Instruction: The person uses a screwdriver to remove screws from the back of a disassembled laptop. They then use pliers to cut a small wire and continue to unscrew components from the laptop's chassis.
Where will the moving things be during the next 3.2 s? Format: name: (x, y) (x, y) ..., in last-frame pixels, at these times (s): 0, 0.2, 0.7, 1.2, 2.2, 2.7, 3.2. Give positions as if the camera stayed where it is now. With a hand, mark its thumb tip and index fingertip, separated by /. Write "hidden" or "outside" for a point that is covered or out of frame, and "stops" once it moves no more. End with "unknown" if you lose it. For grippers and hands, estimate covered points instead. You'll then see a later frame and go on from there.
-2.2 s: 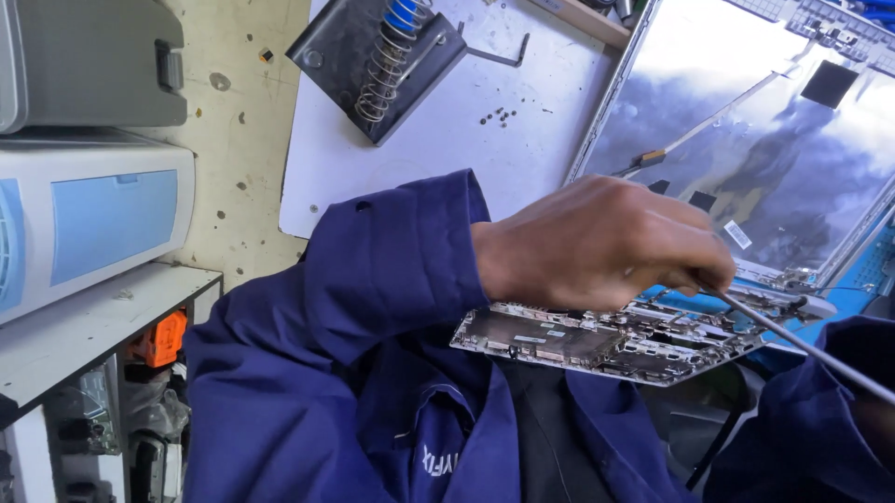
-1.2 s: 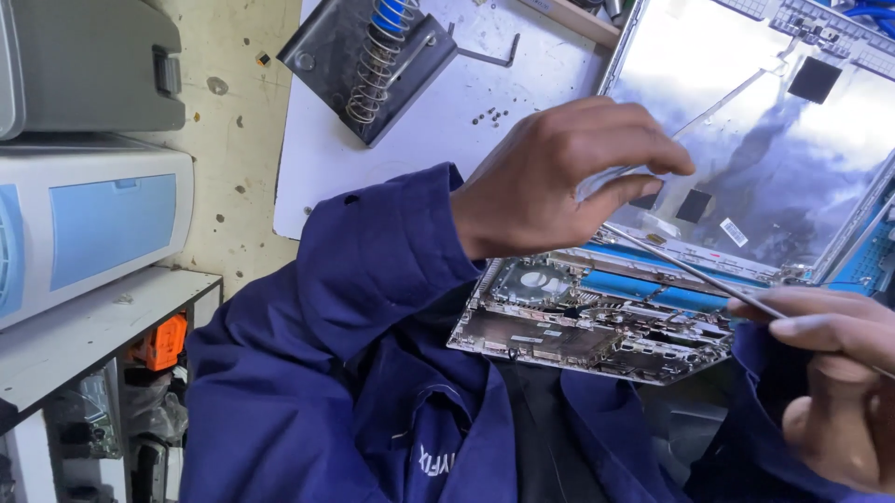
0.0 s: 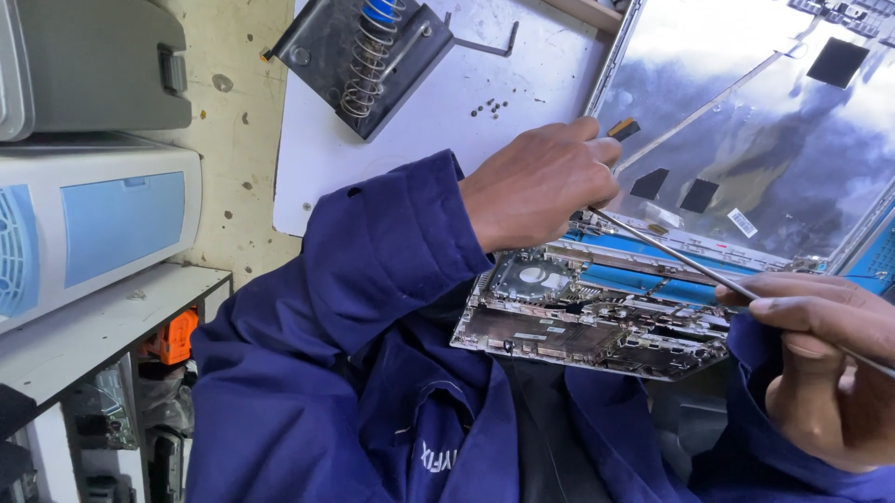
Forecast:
long screwdriver with clear handle: (748, 295) (742, 312) (742, 319) (745, 317) (758, 269) (759, 271) (710, 255)
left hand: (573, 180)/(581, 210) (574, 182)/(578, 211) (576, 181)/(573, 207) (597, 176)/(581, 208) (580, 163)/(578, 198) (575, 181)/(578, 198) (553, 65)/(593, 53)
right hand: (808, 331)/(769, 314) (765, 349)/(754, 314) (781, 317)/(706, 311) (753, 319)/(785, 358) (825, 286)/(778, 273) (830, 288)/(760, 264) (763, 297)/(752, 285)

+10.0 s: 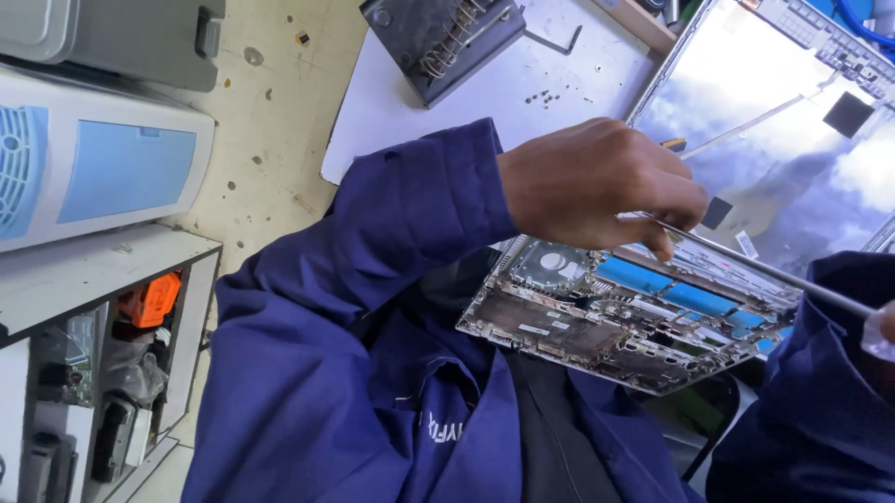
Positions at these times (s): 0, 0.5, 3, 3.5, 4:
left hand: (667, 248)/(682, 228) (683, 269)/(685, 233) (624, 89)/(632, 77) (771, 265)/(803, 273) (769, 261)/(866, 309)

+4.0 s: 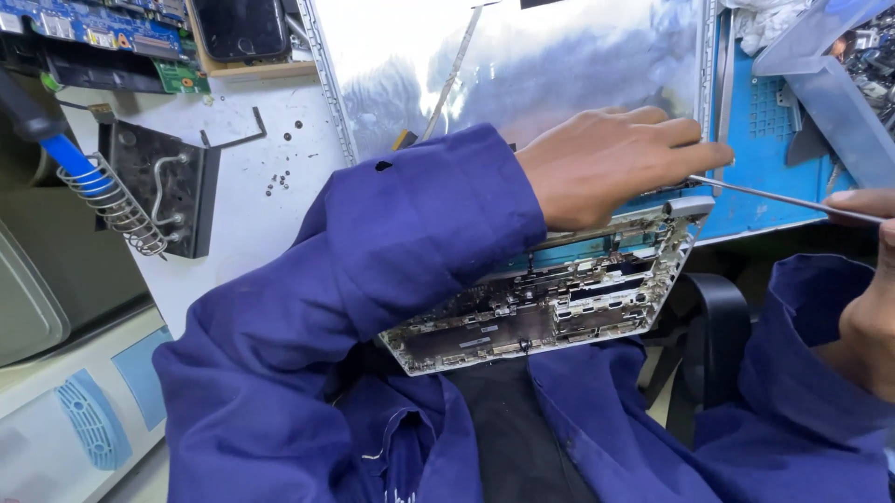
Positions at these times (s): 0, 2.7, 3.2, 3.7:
left hand: (607, 160)/(723, 157) (705, 184)/(810, 216) (696, 167)/(764, 215) (748, 217)/(754, 214)

